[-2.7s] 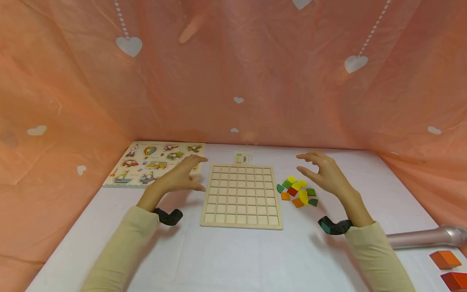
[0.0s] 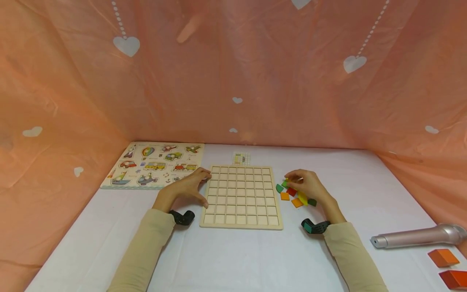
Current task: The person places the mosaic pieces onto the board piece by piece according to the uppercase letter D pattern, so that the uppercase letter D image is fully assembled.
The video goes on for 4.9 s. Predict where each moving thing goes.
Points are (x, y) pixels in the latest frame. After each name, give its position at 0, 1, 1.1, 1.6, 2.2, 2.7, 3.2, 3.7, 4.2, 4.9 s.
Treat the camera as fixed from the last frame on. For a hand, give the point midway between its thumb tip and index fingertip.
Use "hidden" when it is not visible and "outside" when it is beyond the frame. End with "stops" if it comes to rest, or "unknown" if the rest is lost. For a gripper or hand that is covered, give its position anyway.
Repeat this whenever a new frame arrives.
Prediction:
light green square tile: (285, 184) (285, 184) (285, 181) (255, 171) (228, 174) (223, 176) stops
right hand: (284, 181) (281, 184) (280, 182) (251, 173) (223, 175) (219, 176) (222, 174) (255, 162) (290, 167) (308, 174)

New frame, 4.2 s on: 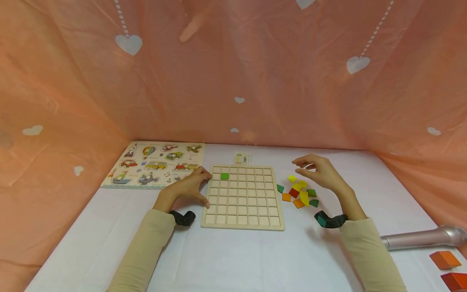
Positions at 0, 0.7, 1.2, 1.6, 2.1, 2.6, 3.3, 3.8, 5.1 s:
light green square tile: (312, 193) (312, 193) (312, 193) (312, 193) (312, 191) (292, 176) (238, 172) (233, 177) (234, 177)
right hand: (292, 167) (309, 175) (310, 186) (308, 190) (309, 192) (288, 177) (235, 174) (230, 177) (268, 166)

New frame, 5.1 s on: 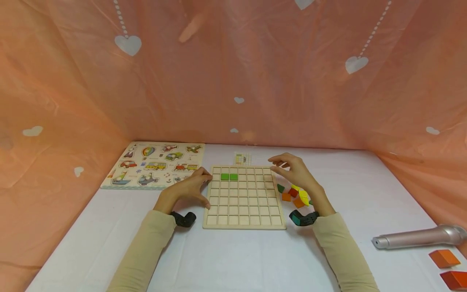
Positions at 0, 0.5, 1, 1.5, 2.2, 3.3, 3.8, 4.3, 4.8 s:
yellow square tile: (292, 178) (292, 178) (292, 178) (292, 178) (274, 171) (243, 177) stops
right hand: (267, 166) (289, 169) (291, 174) (288, 180) (271, 173) (240, 178) (241, 174) (269, 165) (281, 175)

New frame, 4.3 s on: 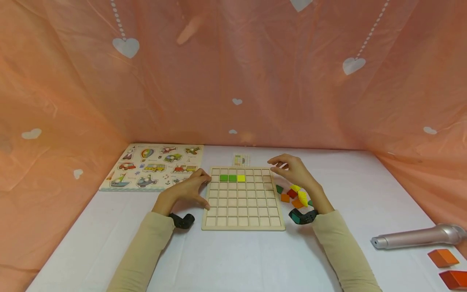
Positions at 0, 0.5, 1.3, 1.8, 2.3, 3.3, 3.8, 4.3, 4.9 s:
dark green quarter-circle tile: (279, 189) (279, 189) (280, 187) (282, 186) (280, 183) (250, 185) stops
right hand: (267, 166) (280, 176) (275, 185) (279, 187) (276, 185) (245, 187) (246, 186) (261, 179) (287, 189)

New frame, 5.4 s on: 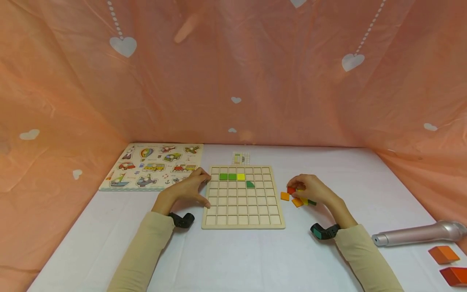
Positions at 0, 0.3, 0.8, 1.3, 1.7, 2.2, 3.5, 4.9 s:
red square tile: (291, 191) (293, 190) (275, 178) (254, 188) (252, 192) stops
dark green quarter-circle tile: (312, 202) (312, 202) (312, 202) (312, 202) (312, 202) (312, 202) (312, 202) (287, 191)
right hand: (288, 192) (289, 191) (270, 181) (251, 189) (250, 193) (248, 194) (305, 189) (285, 192)

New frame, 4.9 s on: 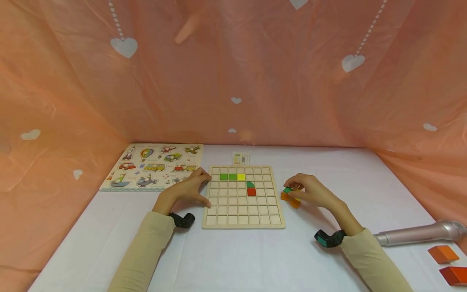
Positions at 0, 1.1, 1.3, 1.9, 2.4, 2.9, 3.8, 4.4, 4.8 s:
dark green quarter-circle tile: (287, 191) (251, 199) stops
yellow mosaic tile: (300, 197) (300, 197) (300, 197) (300, 197) (300, 197) (300, 197) (298, 192) (295, 187) (266, 190)
yellow square tile: (300, 192) (300, 192) (300, 192) (300, 192) (297, 186) (295, 181) (293, 178) stops
right hand: (285, 192) (247, 201) (246, 201) (247, 201) (265, 181) (291, 187) (296, 193) (291, 191) (261, 192)

